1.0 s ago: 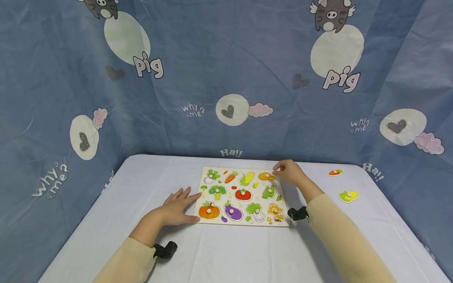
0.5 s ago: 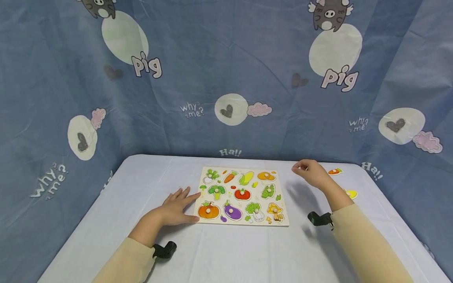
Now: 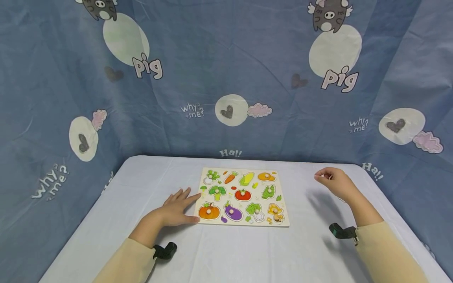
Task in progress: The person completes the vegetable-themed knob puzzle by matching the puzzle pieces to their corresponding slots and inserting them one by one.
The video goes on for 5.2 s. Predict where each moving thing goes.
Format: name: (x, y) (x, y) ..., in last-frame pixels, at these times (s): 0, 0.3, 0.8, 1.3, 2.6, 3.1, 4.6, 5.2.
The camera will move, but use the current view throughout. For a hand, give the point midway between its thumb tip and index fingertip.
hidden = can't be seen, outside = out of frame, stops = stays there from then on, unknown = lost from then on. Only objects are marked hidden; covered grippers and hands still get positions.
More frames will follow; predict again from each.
yellow and green corn puzzle piece: (349, 196) (349, 196) (349, 196) (346, 196) (346, 198) (337, 193) (267, 175) (247, 179)
right hand: (306, 176) (320, 181) (338, 190) (342, 193) (340, 196) (330, 191) (260, 173) (242, 176)

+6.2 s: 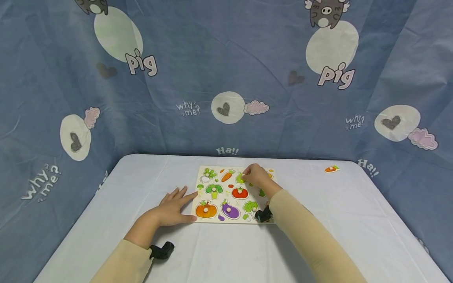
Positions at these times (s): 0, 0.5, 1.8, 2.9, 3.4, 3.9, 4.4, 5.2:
orange carrot puzzle piece: (331, 169) (331, 169) (331, 169) (331, 169) (330, 171) (325, 172) (324, 174) (315, 176)
right hand: (236, 177) (241, 173) (295, 171) (325, 168) (325, 170) (320, 172) (318, 173) (308, 173)

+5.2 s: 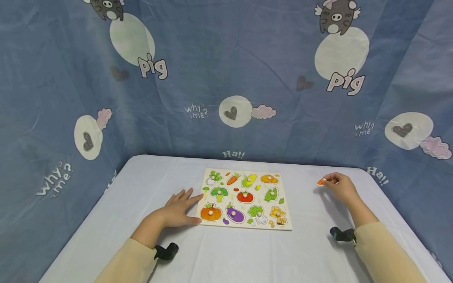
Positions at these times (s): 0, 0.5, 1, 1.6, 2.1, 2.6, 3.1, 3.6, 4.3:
orange carrot puzzle piece: (323, 182) (309, 183) (287, 183) (257, 184) (241, 180) (233, 180) (231, 180) (231, 180) hidden
right hand: (315, 179) (301, 181) (280, 181) (250, 182) (234, 178) (228, 176) (225, 178) (225, 180) unknown

